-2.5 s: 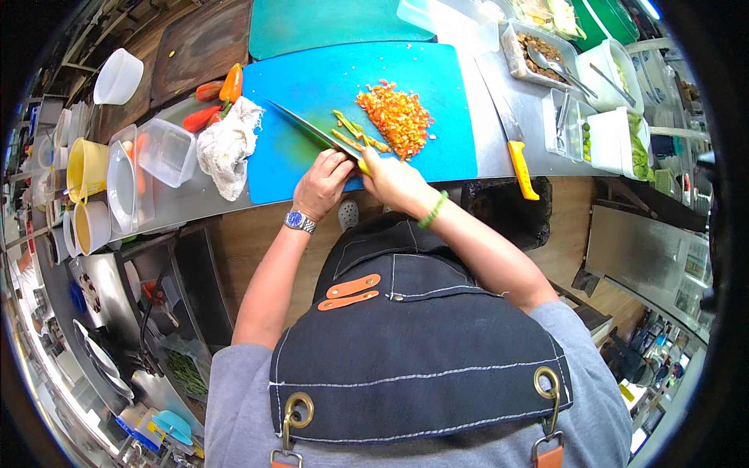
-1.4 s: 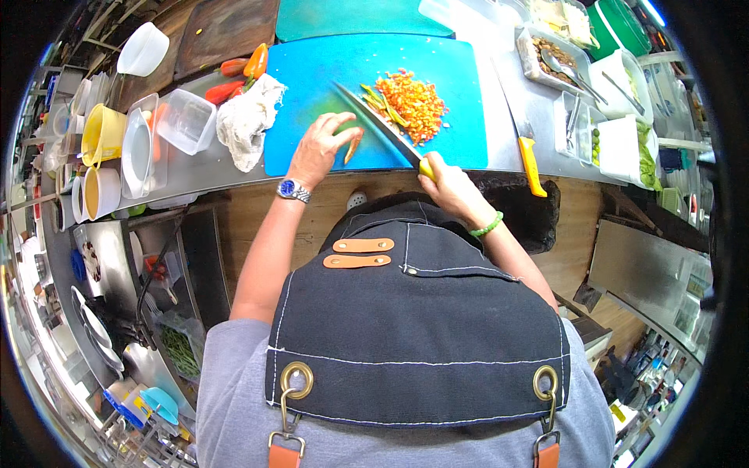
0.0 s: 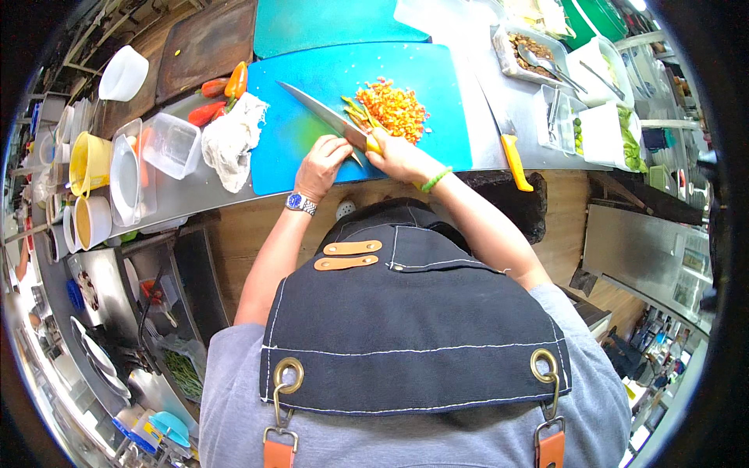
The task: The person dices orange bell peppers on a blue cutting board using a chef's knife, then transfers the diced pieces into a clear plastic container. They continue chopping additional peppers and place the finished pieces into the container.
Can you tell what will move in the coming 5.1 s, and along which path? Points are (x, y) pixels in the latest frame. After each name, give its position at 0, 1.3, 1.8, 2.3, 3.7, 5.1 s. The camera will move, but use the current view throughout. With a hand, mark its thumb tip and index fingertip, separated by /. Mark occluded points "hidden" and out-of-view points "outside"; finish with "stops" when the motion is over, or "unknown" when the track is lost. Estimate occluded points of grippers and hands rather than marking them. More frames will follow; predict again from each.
chef's knife with yellow handle: (341, 124) (441, 126) (428, 156) (422, 172) (421, 134) (485, 63)
bunch of green-orange pepper strips: (359, 115) (368, 135) (353, 124) (318, 119) stops
crumpled white cloth: (232, 142) (232, 142) (232, 142) (222, 141) (210, 156) (212, 152)
left hand: (344, 157)/(350, 149) (370, 146)/(373, 125) (354, 146)/(358, 137) (244, 143)/(238, 131) (245, 117)/(234, 107) (404, 19)/(390, 6)
right hand: (369, 151)/(374, 140) (450, 180)/(458, 162) (449, 204)/(453, 190) (455, 215)/(457, 202) (454, 171)/(456, 162) (489, 86)/(471, 90)

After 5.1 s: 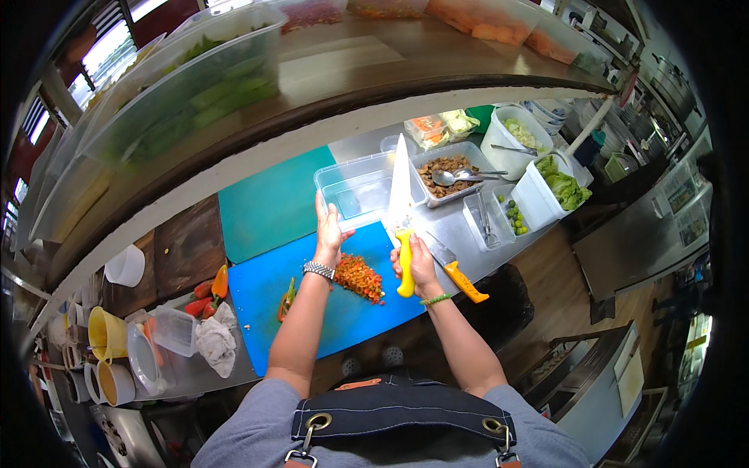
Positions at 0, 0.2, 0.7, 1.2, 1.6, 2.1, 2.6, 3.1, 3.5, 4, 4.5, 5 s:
chef's knife with yellow handle: (403, 216) (402, 250) (391, 196) (389, 205) stops
large clear rectangular plastic container: (369, 190) (350, 184) (246, 274) (330, 435) (365, 389) (350, 407) (341, 399) (349, 391) (366, 366) (377, 355) stops
pile of diced orange pepper: (358, 277) (358, 277) (358, 277) (358, 277) (358, 277) (358, 277) (358, 277) (358, 277) (356, 285) (360, 306) (372, 346) (381, 349)
left hand: (331, 203)/(318, 191) (312, 199)/(301, 192) (220, 328)/(208, 313) outside (349, 429)/(346, 421) (346, 445)/(341, 438) (337, 436)/(335, 431) (340, 428)/(336, 421) (348, 395)/(342, 386) (338, 367)/(344, 359) stops
right hand: (414, 234)/(402, 243) (420, 275)/(411, 283) (413, 224)/(412, 204) (353, 216)/(353, 206) (334, 233)/(327, 227) (294, 174)/(292, 160) (273, 147)/(281, 133) (289, 216)/(286, 221) (355, 278)/(328, 272) (368, 307)/(344, 295) (378, 345)/(354, 333) (327, 279)/(316, 276)

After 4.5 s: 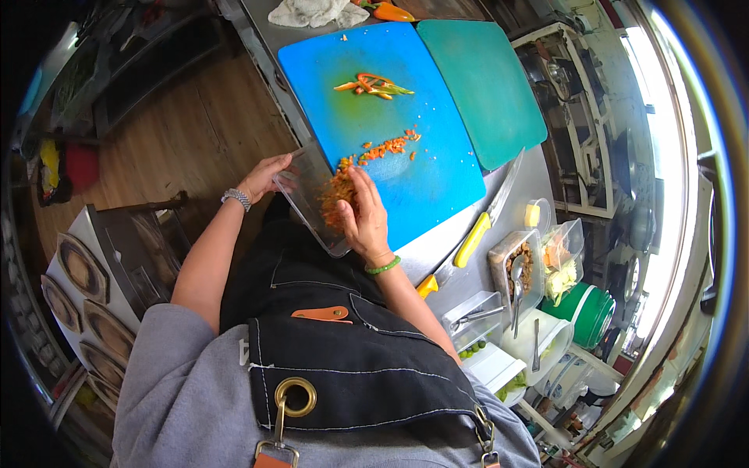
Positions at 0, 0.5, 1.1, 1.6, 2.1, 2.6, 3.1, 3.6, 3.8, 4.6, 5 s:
chef's knife with yellow handle: (494, 208) (494, 208) (494, 208) (494, 208) (504, 216) (402, 156) (393, 143) (409, 153) (393, 144) (387, 140) (395, 132)
large clear rectangular plastic container: (316, 201) (322, 204) (308, 184) (310, 182) (473, 200) stops
pile of diced orange pepper: (341, 193) (323, 205) (297, 187) (308, 188) (466, 207) stops
bunch of green-orange pepper strips: (373, 85) (373, 85) (373, 85) (373, 85) (373, 85) (377, 113) (379, 127) (377, 136) (376, 135) stops
left hand: (290, 154)/(298, 159) (290, 155)/(296, 158) (260, 153)/(272, 153) (227, 134)/(246, 122) (416, 118)/(422, 84) (366, 124)/(384, 95) (375, 156)/(384, 89) (365, 152)/(392, 113) (367, 147)/(381, 125) (364, 142)/(368, 129) (366, 142)/(367, 131)
right hand: (338, 201)/(352, 169) (419, 133)/(418, 121) (273, 218)/(260, 194) (447, 209)/(470, 193) (482, 237)/(506, 225) (383, 211)/(408, 189) (377, 198)/(400, 177) (392, 200)/(408, 185) (385, 196)/(402, 180) (381, 192)/(397, 176) (385, 181)/(401, 165)

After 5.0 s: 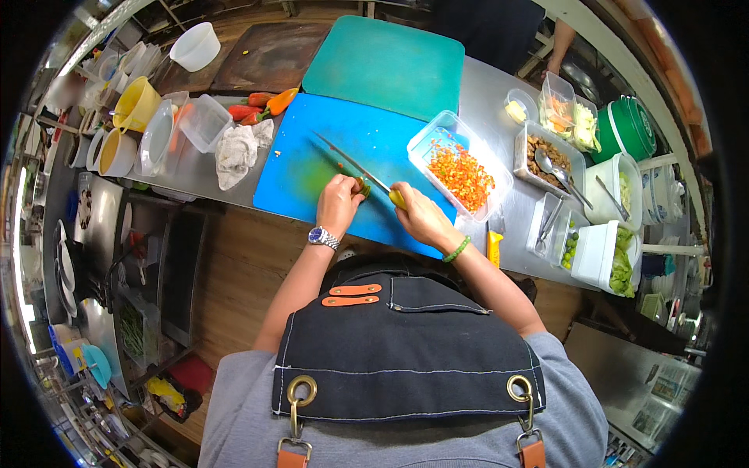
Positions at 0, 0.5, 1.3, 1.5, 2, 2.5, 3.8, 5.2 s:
chef's knife with yellow handle: (370, 177) (345, 161) (341, 165) (340, 165) (353, 177) (338, 163) (336, 163) (345, 183)
right hand: (398, 210)/(396, 190) (379, 191)/(382, 180) (378, 195)/(381, 184) (373, 195)/(377, 183) (387, 206)/(392, 195) (374, 197)/(376, 183) (371, 193)/(373, 178) (383, 212)/(386, 198)

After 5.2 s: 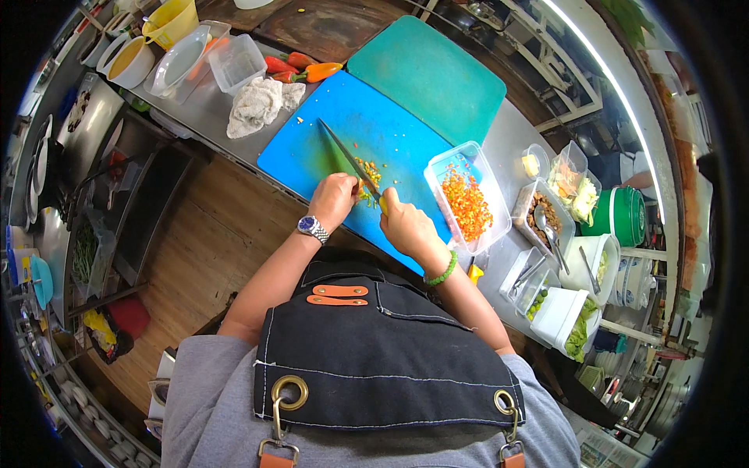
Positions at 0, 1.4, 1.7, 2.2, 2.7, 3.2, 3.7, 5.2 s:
right hand: (384, 214)/(391, 202) (382, 216)/(389, 204) (369, 203)/(377, 195) (369, 212)/(377, 201) (374, 222)/(384, 210) (371, 209)/(379, 199) (375, 202)/(383, 191) (383, 215)/(392, 204)

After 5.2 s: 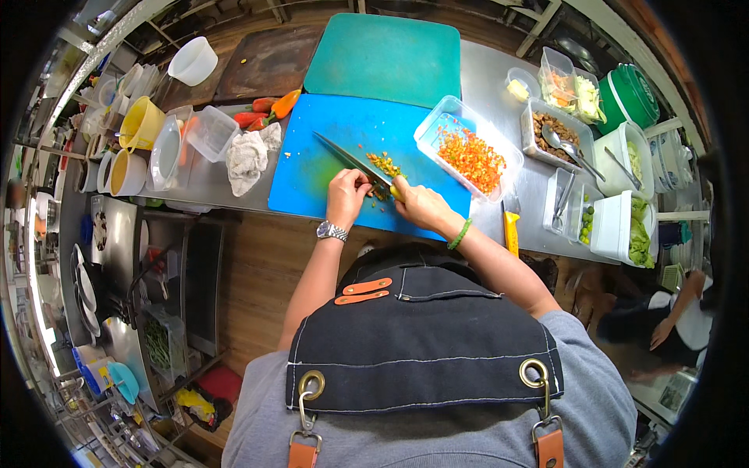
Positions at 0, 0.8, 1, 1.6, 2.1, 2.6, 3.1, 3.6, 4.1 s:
chef's knife with yellow handle: (367, 170) (355, 159) (362, 163) (346, 151) (349, 159) (358, 168) stops
right hand: (398, 200)/(401, 186) (392, 186)/(393, 175) (394, 193)/(395, 183) (380, 176)/(384, 164) (380, 188)/(384, 176) (389, 198)/(392, 184) stops

